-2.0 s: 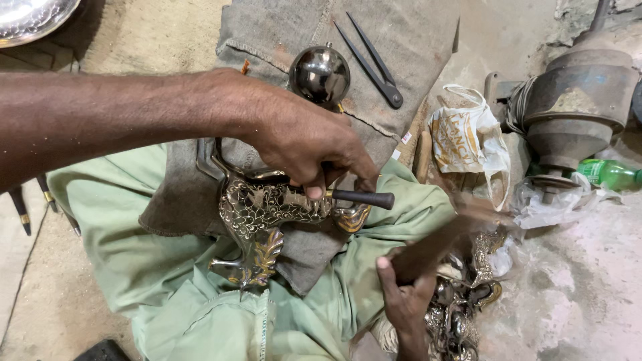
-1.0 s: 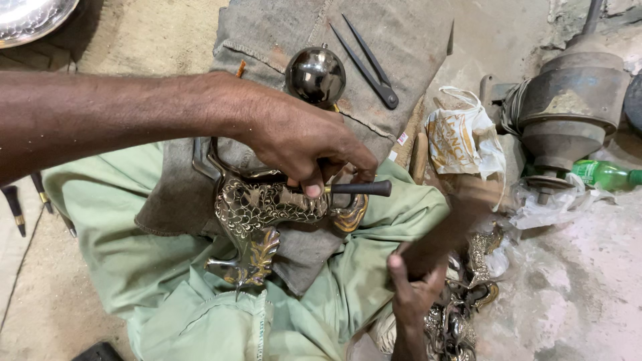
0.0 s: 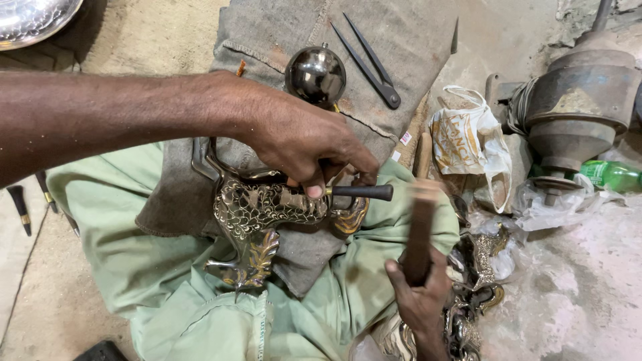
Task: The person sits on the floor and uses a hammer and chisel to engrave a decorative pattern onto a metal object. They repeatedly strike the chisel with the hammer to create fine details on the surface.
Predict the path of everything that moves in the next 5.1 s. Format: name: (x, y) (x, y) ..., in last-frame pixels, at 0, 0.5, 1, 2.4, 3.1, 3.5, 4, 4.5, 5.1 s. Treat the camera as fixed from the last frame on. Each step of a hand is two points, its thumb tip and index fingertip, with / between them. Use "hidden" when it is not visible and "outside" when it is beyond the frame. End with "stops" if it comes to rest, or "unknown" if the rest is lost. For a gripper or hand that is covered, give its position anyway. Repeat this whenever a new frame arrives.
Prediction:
dark-handled engraving chisel: (355, 192) (356, 192) (354, 194) (351, 216) (355, 216) (356, 216) (354, 218) (357, 214) (333, 148)
wooden stick mallet: (419, 233) (464, 249) (405, 240) (456, 302) (422, 274) (421, 279) (435, 287) (393, 251) (410, 157)
left hand: (319, 203)/(358, 192) (317, 201)/(360, 192) (314, 196)/(359, 196) (316, 217)/(362, 224) (322, 213)/(347, 217) (322, 211)/(357, 219) (321, 212)/(364, 225) (325, 214)/(367, 225) (335, 192)/(339, 122)
right hand: (387, 263)/(411, 245) (402, 266)/(419, 248) (375, 270)/(404, 252) (384, 281)/(408, 279) (365, 264)/(374, 268) (365, 266)/(380, 271) (378, 273)/(390, 276) (365, 267)/(396, 261) (412, 209)/(437, 169)

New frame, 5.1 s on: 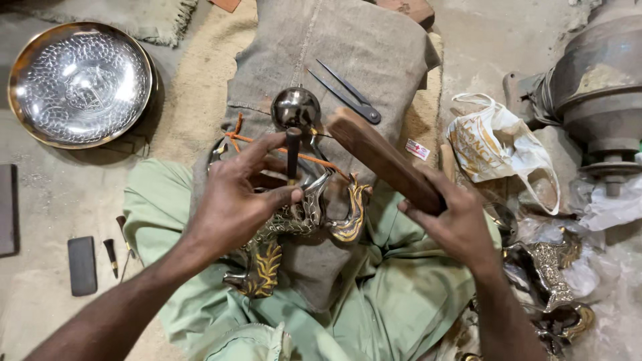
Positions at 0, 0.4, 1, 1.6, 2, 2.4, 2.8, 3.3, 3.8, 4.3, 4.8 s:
dark-handled engraving chisel: (293, 158) (302, 158) (306, 167) (307, 164) (309, 166) (309, 167) (310, 165) (311, 165) (302, 157) (331, 201) (334, 215)
wooden stick mallet: (386, 160) (387, 109) (388, 132) (409, 106) (411, 120) (410, 128) (409, 131) (396, 143) (396, 174) (415, 216) (415, 232)
left hand: (301, 194)/(296, 137) (301, 191)/(298, 135) (302, 199)/(302, 144) (305, 197)/(308, 141) (305, 198)/(314, 142) (306, 198)/(314, 142) (305, 199)/(314, 142) (304, 198)/(316, 144) (301, 192)/(313, 141) (302, 211)/(344, 186) (300, 219)/(350, 202)
right hand: (398, 208)/(415, 167) (424, 168)/(420, 120) (426, 178)/(424, 136) (423, 170)/(431, 135) (427, 181)/(439, 154) (424, 185)/(437, 155) (421, 184)/(435, 160) (418, 195)/(429, 173) (421, 222)/(433, 192) (399, 263)/(421, 240) (409, 269)/(436, 250)

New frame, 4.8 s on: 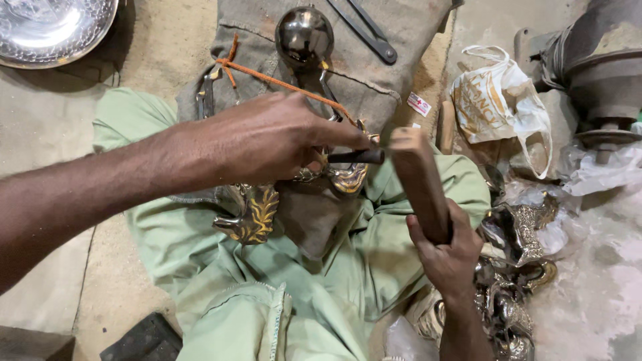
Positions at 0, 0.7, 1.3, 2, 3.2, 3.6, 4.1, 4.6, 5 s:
dark-handled engraving chisel: (351, 157) (346, 166) (344, 170) (341, 173) (286, 118) (288, 123) (292, 126) (292, 127) (297, 127)
wooden stick mallet: (421, 186) (473, 210) (463, 224) (406, 205) (427, 162) (393, 78) (478, 58) (433, 71) (511, 45)
left hand: (311, 160)/(371, 143) (311, 167)/(367, 155) (309, 171)/(351, 156) (304, 171)/(360, 165) (275, 147)/(290, 99) (270, 153)/(281, 103) (267, 153)/(286, 105) (274, 154)/(286, 104) (276, 158)/(293, 103)
right hand: (410, 222)/(441, 204) (402, 228)/(428, 206) (391, 237)/(401, 234) (376, 241)/(403, 220) (407, 201)/(440, 171) (428, 128)/(451, 95) (440, 120)/(467, 85) (445, 129)/(456, 101) (452, 131)/(461, 107)

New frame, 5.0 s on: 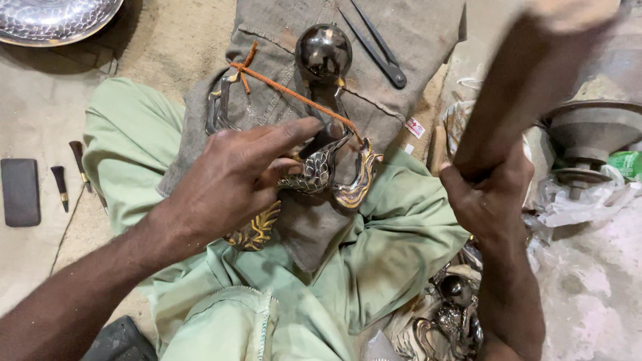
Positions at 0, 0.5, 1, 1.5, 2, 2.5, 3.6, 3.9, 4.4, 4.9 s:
dark-handled engraving chisel: (319, 141) (317, 144) (322, 140) (323, 133) (321, 112) (323, 110) (325, 104) (326, 104) (328, 107) (332, 110)
wooden stick mallet: (522, 88) (407, 140) (463, 134) (523, 90) (413, 102) (402, 100) (467, 56) (397, 96) (415, 94) (444, 80)
left hand: (293, 170)/(319, 119) (277, 167)/(321, 124) (265, 165)/(324, 121) (282, 160)/(330, 110) (293, 143)/(326, 94) (296, 144)/(327, 97) (282, 142)/(321, 88) (285, 139)/(327, 89) (286, 135)/(328, 93) (287, 141)/(339, 95)
right hand: (459, 159)/(470, 139) (458, 157)/(474, 139) (444, 165)/(465, 145) (453, 151)/(474, 132) (434, 144)/(461, 105) (437, 131)/(445, 99) (445, 125)/(453, 94) (445, 129)/(455, 96) (439, 140)/(452, 105) (441, 156)/(446, 122)

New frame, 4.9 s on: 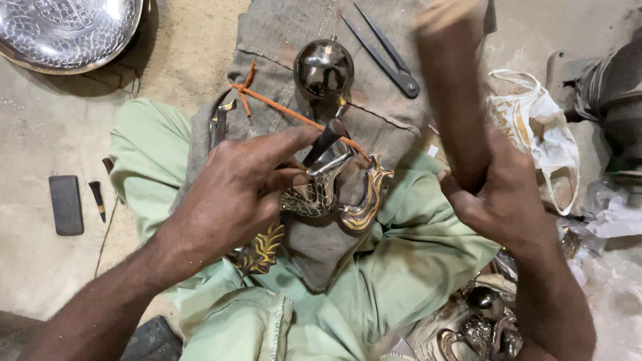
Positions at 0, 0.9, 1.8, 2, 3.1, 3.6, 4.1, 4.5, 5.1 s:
dark-handled engraving chisel: (321, 145) (332, 221) (326, 215) (320, 217) (313, 218) (312, 216) (317, 216) (322, 213) (314, 96)
wooden stick mallet: (456, 95) (427, 248) (396, 252) (385, 241) (453, 294) (418, 271) (441, 280) (433, 272) (450, 245)
left hand: (275, 179)/(326, 131) (290, 213)/(344, 214) (280, 208)/(323, 207) (281, 211)/(337, 210) (274, 207)/(319, 205) (276, 206)/(313, 206) (280, 202)/(310, 204) (286, 202)/(318, 203) (297, 144)/(315, 102)
right hand: (454, 179)/(459, 144) (374, 280)/(406, 269) (357, 280)/(390, 265) (361, 274)/(393, 257) (372, 290)/(404, 277) (369, 284)/(406, 269) (374, 288)/(408, 274) (376, 283)/(407, 270) (386, 270)/(418, 262)

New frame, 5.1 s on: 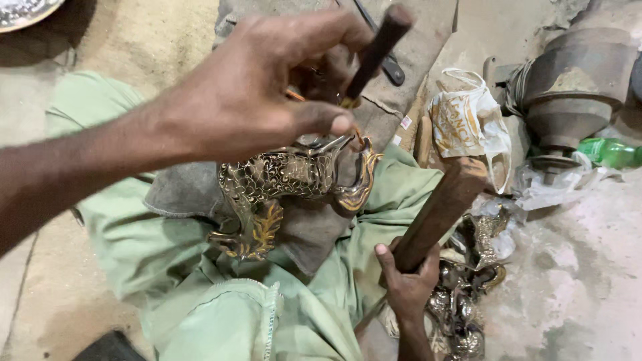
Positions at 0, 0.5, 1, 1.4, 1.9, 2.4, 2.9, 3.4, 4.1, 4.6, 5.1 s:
dark-handled engraving chisel: (372, 62) (374, 179) (376, 186) (373, 187) (371, 189) (374, 192) (368, 190) (368, 187) (368, 172) (352, 168) (339, 175)
wooden stick mallet: (436, 219) (415, 179) (411, 185) (483, 184) (407, 189) (461, 205) (462, 197) (420, 177) (516, 132) (430, 152) (421, 156)
left hand: (348, 111)/(369, 68) (334, 189)/(391, 163) (333, 190)/(393, 172) (323, 188)/(388, 170) (325, 192)/(388, 174) (326, 191)/(390, 178) (312, 190)/(384, 179) (326, 194)/(388, 175) (304, 190)/(381, 154) (323, 194)/(358, 151) (315, 194)/(350, 149)
right hand: (380, 247)/(407, 237) (390, 226)/(421, 199) (405, 221)/(427, 202) (405, 214)/(418, 215) (410, 218)/(428, 217) (413, 219)/(429, 218) (405, 224)/(423, 224) (395, 212)/(409, 220) (450, 183)/(480, 167) (470, 176)/(487, 172) (476, 175)/(497, 169)

